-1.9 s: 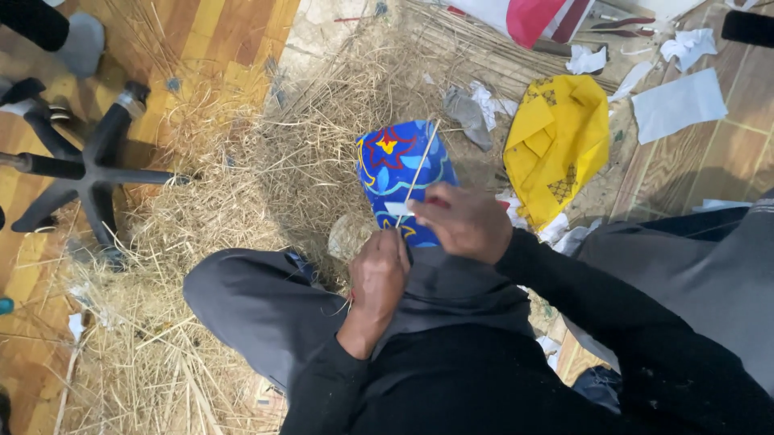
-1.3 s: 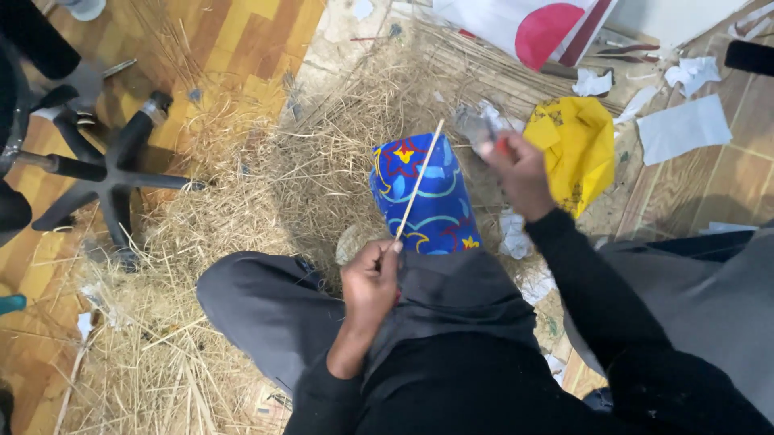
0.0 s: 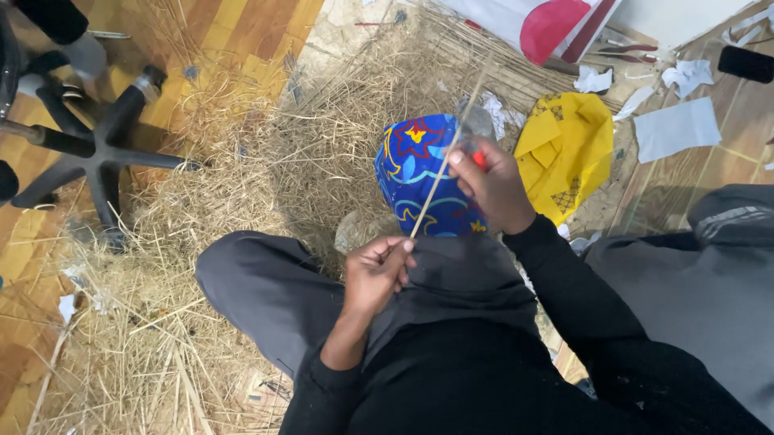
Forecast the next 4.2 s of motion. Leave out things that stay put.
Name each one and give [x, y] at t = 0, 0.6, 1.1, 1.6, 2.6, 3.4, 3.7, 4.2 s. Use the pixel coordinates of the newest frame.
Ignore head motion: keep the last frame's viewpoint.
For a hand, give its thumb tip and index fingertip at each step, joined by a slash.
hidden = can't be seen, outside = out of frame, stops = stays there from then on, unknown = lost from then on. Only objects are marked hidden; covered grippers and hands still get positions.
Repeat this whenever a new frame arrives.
thin bamboo stick: [440, 173] [436, 169] [435, 166] [429, 174] [425, 184] [422, 181] [424, 187] [424, 190]
red utility knife: [478, 157] [462, 198] [467, 181] [511, 102] [464, 181] [464, 173] [477, 148] [515, 83]
left hand: [406, 243]/[410, 243] [418, 219]/[422, 223] [415, 220]/[420, 226] [410, 225]/[410, 224] [408, 215]/[413, 220] [403, 217]/[408, 221] [405, 220]/[410, 225] [400, 229]/[407, 235]
right hand: [453, 153]/[453, 156] [444, 208]/[432, 198] [452, 185]/[448, 182] [509, 94]/[506, 85] [451, 186]/[443, 182] [448, 178]/[436, 169] [461, 152]/[461, 148] [508, 82]/[509, 74]

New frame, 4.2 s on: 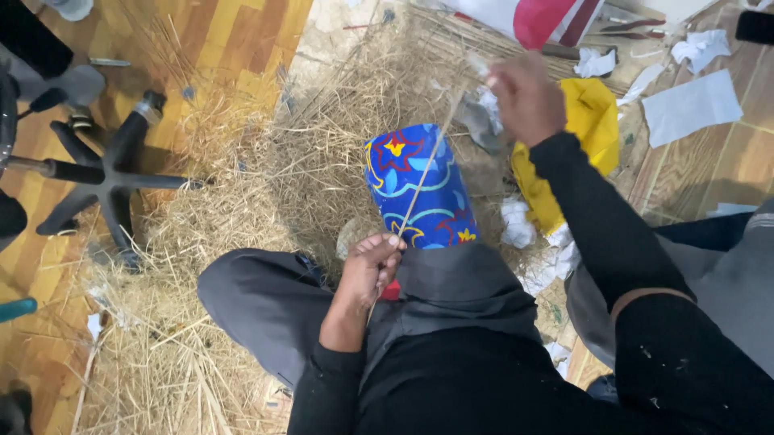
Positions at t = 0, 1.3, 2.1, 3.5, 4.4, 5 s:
thin bamboo stick: [415, 198] [397, 164] [427, 128] [415, 170] [429, 167] [427, 167]
red utility knife: [503, 83] [448, 209] [447, 202] [458, 193] [450, 208] [450, 207]
left hand: [392, 238]/[399, 245] [373, 180]/[368, 160] [401, 210]/[408, 209] [399, 229]/[411, 234] [409, 228]/[421, 234] [406, 228]/[418, 235]
right hand: [496, 83]/[496, 75] [419, 215]/[428, 223] [439, 207]/[424, 190] [448, 195]/[431, 186] [436, 219]/[424, 210] [435, 215]/[425, 211]

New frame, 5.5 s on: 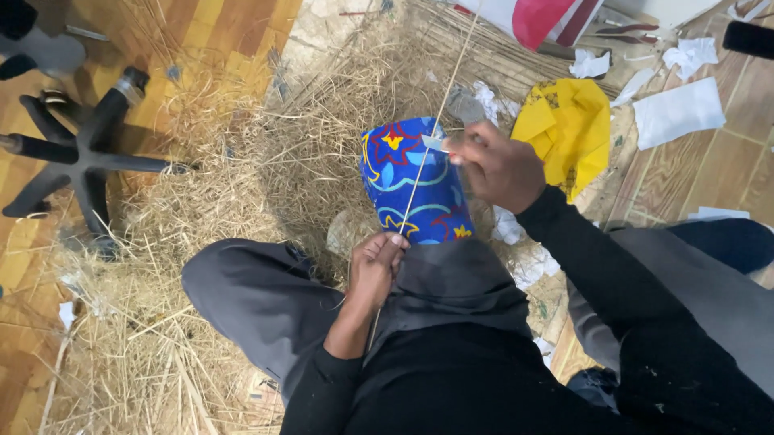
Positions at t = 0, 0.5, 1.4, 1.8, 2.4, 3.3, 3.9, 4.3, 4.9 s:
thin bamboo stick: [421, 169] [421, 169] [422, 163] [371, 120] [371, 79] [309, 100] outside [480, 42] [461, 109]
red utility knife: [470, 152] [448, 196] [499, 79] [458, 180] [490, 200] [495, 179] [555, 85] [486, 151] [465, 184]
left hand: [397, 237]/[407, 246] [394, 240]/[404, 248] [393, 249]/[401, 259] [363, 218]/[367, 215] [363, 173]/[368, 162] [355, 114]/[380, 125] [475, 148]/[476, 123] [428, 177]/[432, 168] [407, 225]/[410, 220]
right hand: [453, 157]/[449, 154] [432, 203]/[423, 199] [497, 77]/[490, 69] [429, 179]/[440, 170] [474, 182]/[471, 177] [483, 175]/[478, 159] [508, 62]/[505, 56] [450, 131]/[443, 126] [438, 162]/[439, 160]

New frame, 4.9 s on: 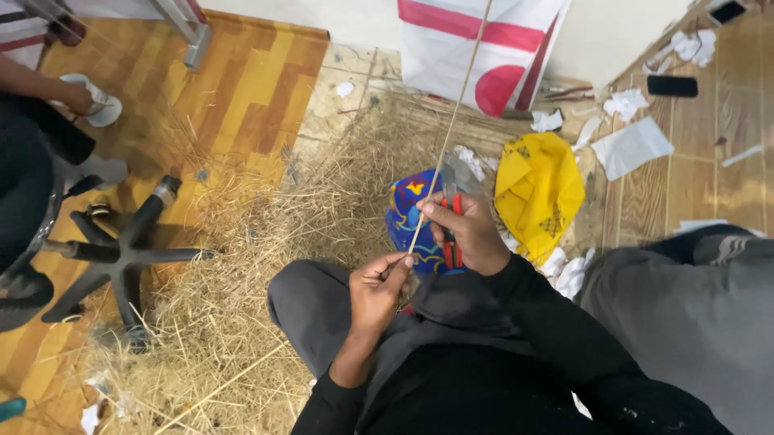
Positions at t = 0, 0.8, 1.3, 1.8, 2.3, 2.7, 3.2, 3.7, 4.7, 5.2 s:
thin bamboo stick: [440, 163] [451, 185] [442, 194] [439, 188] [435, 194] [434, 196] [433, 202] [429, 209] [427, 211] [423, 215]
red utility knife: [451, 220] [458, 229] [461, 217] [458, 249] [457, 247] [458, 242] [453, 251] [458, 240] [455, 235] [462, 215]
left hand: [407, 259]/[410, 255] [414, 269]/[415, 267] [412, 272]/[412, 270] [415, 255]/[419, 255] [417, 254]/[419, 255] [413, 256]/[417, 256] [413, 263]/[416, 262] [403, 274]/[406, 273] [414, 243]/[415, 249] [407, 256]/[409, 259]
right hand: [427, 204]/[428, 203] [433, 221]/[434, 220] [441, 215]/[441, 214] [438, 255]/[425, 241] [434, 255]/[432, 245] [437, 248]/[434, 242] [435, 258]/[431, 253] [438, 246]/[440, 242] [434, 242]/[432, 234] [443, 220]/[447, 217]

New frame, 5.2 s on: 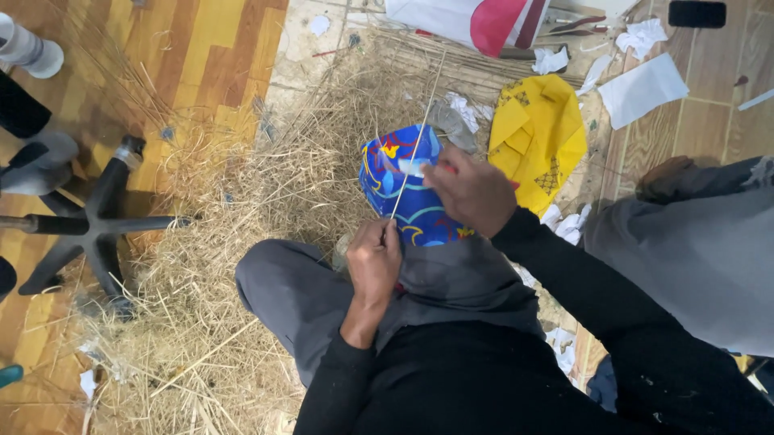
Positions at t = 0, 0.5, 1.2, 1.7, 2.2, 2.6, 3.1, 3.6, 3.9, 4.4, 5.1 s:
thin bamboo stick: [406, 175] [394, 153] [371, 99] [358, 100] [394, 175] [406, 189] [404, 188] [404, 186] [405, 187] [402, 191] [387, 142]
red utility knife: [449, 173] [458, 209] [417, 204] [392, 202] [429, 207] [441, 198] [449, 216] [444, 190] [447, 175] [478, 67] [415, 194]
left hand: [391, 221]/[393, 224] [380, 227]/[385, 230] [358, 246]/[364, 236] [354, 255]/[361, 247] [382, 232]/[387, 243] [395, 237]/[397, 240] [394, 237]/[397, 240] [392, 241]/[395, 248] [392, 247]/[395, 251] [386, 258]/[388, 257] [371, 245]/[380, 244]
right hand: [428, 180]/[433, 176] [447, 206]/[436, 194] [390, 215]/[376, 205] [368, 212]/[357, 209] [420, 216]/[412, 197] [426, 208]/[419, 199] [441, 226]/[426, 216] [426, 201]/[427, 195] [427, 186]/[428, 179] [471, 74]/[468, 60] [393, 204]/[375, 199]

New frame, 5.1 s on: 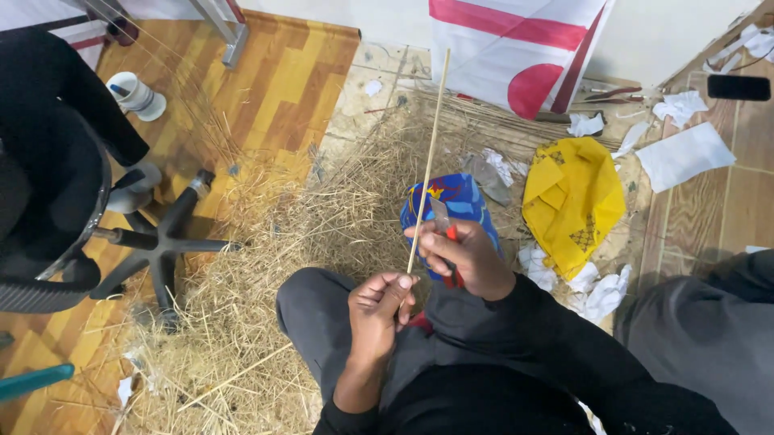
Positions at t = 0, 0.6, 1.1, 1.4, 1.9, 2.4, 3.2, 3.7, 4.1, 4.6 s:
thin bamboo stick: [426, 187] [431, 187] [434, 189] [435, 209] [442, 231] [438, 236] [439, 238] [435, 246] stops
red utility knife: [449, 234] [447, 238] [452, 230] [457, 229] [485, 232] [474, 245] [469, 253] [485, 212] [474, 248] [477, 233]
left hand: [405, 279]/[413, 278] [408, 287]/[412, 279] [410, 282]/[412, 272] [416, 269]/[418, 267] [429, 268]/[435, 270] [425, 274]/[431, 276] [428, 280]/[433, 280] [421, 290]/[427, 292] [419, 297]/[423, 295] [420, 300]/[423, 297]
right hand: [428, 241]/[412, 236] [425, 243]/[415, 241] [425, 239]/[423, 240] [431, 228]/[438, 207] [466, 238]/[463, 236] [461, 254]/[459, 249] [450, 261]/[452, 257] [466, 217]/[474, 217] [451, 255]/[455, 254] [457, 242]/[461, 238]

